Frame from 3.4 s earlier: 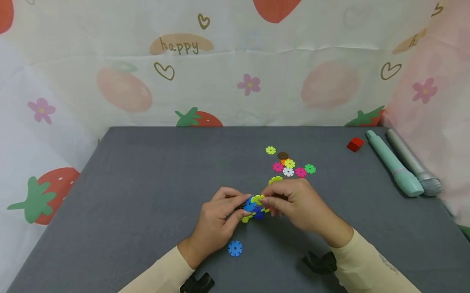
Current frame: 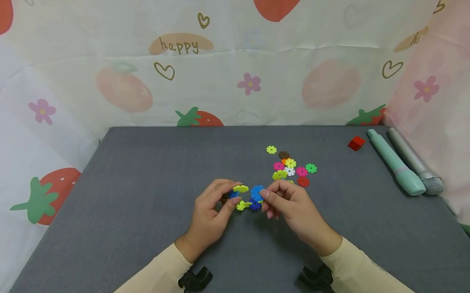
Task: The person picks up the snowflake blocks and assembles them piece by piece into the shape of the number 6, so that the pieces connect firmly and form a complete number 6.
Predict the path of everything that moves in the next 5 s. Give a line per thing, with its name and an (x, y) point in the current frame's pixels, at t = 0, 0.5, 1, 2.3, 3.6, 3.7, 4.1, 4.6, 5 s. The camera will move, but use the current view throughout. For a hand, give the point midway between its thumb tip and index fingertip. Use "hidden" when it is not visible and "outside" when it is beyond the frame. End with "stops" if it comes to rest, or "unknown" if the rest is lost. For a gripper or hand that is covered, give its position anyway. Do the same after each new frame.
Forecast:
multicolored snowflake block assembly: (256, 199) (256, 202) (257, 203) (258, 201) (264, 209) (262, 210) (255, 208) (251, 222) (247, 227)
lime snowflake block: (241, 189) (245, 193) (247, 196) (243, 190) (248, 194) (245, 192) (236, 189) (237, 200) (230, 205)
light blue snowflake block: (257, 193) (257, 195) (259, 196) (255, 190) (259, 193) (256, 191) (245, 186) (245, 198) (239, 203)
left hand: (238, 188) (242, 192) (245, 193) (241, 189) (246, 194) (243, 193) (233, 184) (234, 195) (236, 198)
right hand: (258, 192) (258, 193) (259, 196) (271, 188) (269, 185) (274, 179) (298, 160) (312, 156) (319, 148)

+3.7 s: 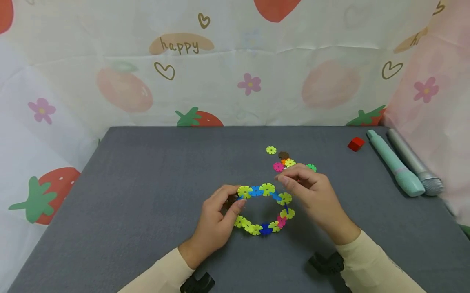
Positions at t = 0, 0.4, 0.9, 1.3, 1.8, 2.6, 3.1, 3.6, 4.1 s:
multicolored snowflake block assembly: (262, 210) (255, 208) (250, 222) (247, 227) (247, 229) (247, 229) (246, 232) (245, 235) (246, 236)
lime snowflake block: (245, 192) (236, 189) (236, 201) (230, 206) (229, 208) (229, 208) (229, 209) stops
light blue snowflake block: (256, 191) (245, 186) (244, 198) (238, 203) (238, 206) (238, 205) (237, 207) (238, 210) (239, 211)
green snowflake block: (311, 167) (311, 167) (311, 167) (311, 167) (311, 167) (316, 167) (304, 168) (271, 192) (261, 205)
left hand: (243, 193) (233, 184) (234, 195) (236, 199) (239, 203) (241, 202) (243, 204) (244, 206) (246, 207)
right hand: (274, 179) (298, 161) (312, 156) (319, 149) (311, 158) (308, 165) (299, 168) (270, 193) (260, 205)

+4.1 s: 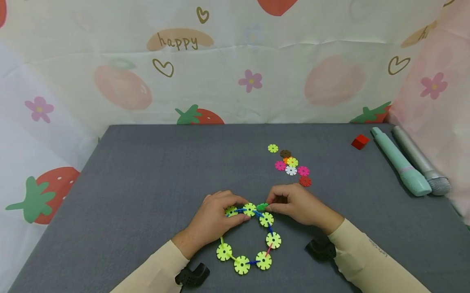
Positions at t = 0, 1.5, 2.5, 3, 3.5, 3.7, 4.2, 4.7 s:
pink snowflake block: (303, 171) (303, 171) (303, 171) (303, 171) (302, 171) (304, 171) (301, 170) (289, 176)
right hand: (262, 205) (260, 199) (310, 151) (298, 166) (297, 170) (299, 171) (297, 169) (285, 177)

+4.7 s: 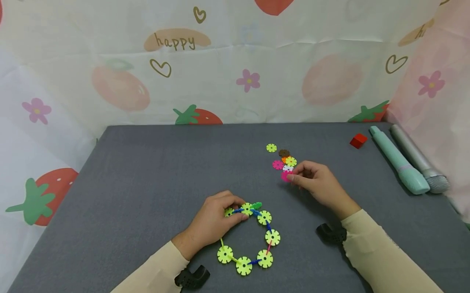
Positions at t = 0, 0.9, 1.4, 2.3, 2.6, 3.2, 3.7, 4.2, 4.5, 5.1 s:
pink snowflake block: (287, 176) (267, 197) (266, 192) (264, 196) stops
red snowflake block: (306, 181) (306, 181) (306, 181) (306, 181) (306, 181) (306, 181) (306, 181) (307, 182) (308, 181) (294, 182)
right hand: (283, 176) (265, 194) (265, 192) (264, 196) (270, 183) (298, 154) (305, 158) (298, 178) (300, 179) (289, 180)

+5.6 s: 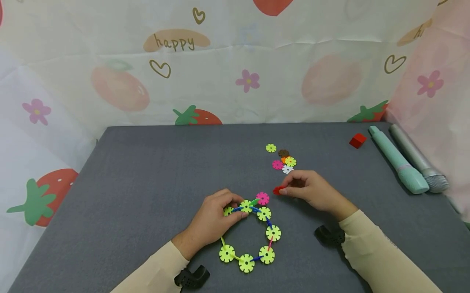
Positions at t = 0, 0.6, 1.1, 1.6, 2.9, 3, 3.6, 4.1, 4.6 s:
multicolored snowflake block assembly: (248, 234) (247, 234) (247, 234) (247, 235) (248, 236) (249, 237) (266, 253) stops
lime snowflake block: (228, 211) (228, 211) (228, 211) (228, 211) (228, 214) (229, 217) (239, 261) stops
light blue snowflake block: (236, 209) (237, 209) (237, 209) (237, 210) (234, 213) (235, 214) (241, 249) stops
green snowflake block: (254, 202) (255, 202) (255, 203) (254, 203) (251, 203) (250, 204) (244, 227) stops
pink snowflake block: (263, 199) (263, 199) (263, 198) (264, 200) (259, 199) (257, 200) (244, 217) stops
red snowflake block: (279, 190) (274, 193) (275, 194) (274, 195) (266, 193) (265, 193) (245, 208) stops
left hand: (243, 205) (244, 205) (244, 205) (244, 205) (240, 207) (239, 209) (242, 230) (237, 207) (239, 207)
right hand: (276, 189) (272, 193) (272, 194) (270, 195) (281, 172) (285, 166) (288, 160) (285, 160) (277, 161)

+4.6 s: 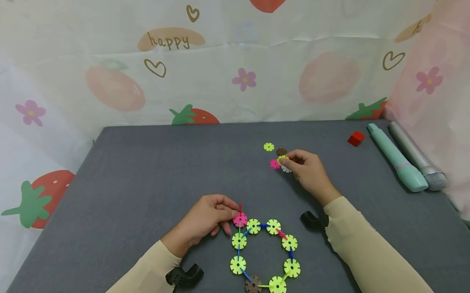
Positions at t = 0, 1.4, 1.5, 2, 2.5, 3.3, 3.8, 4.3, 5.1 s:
multicolored snowflake block assembly: (264, 255) (260, 260) (259, 259) (258, 261) (256, 260) (256, 252) stops
lime snowflake block: (238, 265) (233, 264) (231, 264) (229, 266) (228, 258) (229, 257) (229, 256) (229, 260) (229, 260)
light blue snowflake block: (239, 253) (235, 253) (233, 253) (232, 254) (231, 249) stops
lime snowflake block: (283, 160) (244, 199) (244, 199) (246, 201) (245, 198) (233, 197) stops
white snowflake block: (286, 168) (286, 168) (286, 168) (286, 168) (286, 168) (286, 168) (287, 167) (279, 167) (245, 191)
left hand: (236, 207) (238, 209) (237, 208) (235, 209) (234, 205) (226, 199) (226, 190) stops
right hand: (275, 160) (245, 194) (245, 194) (246, 197) (247, 194) (288, 150) (283, 164) (275, 167) (246, 189)

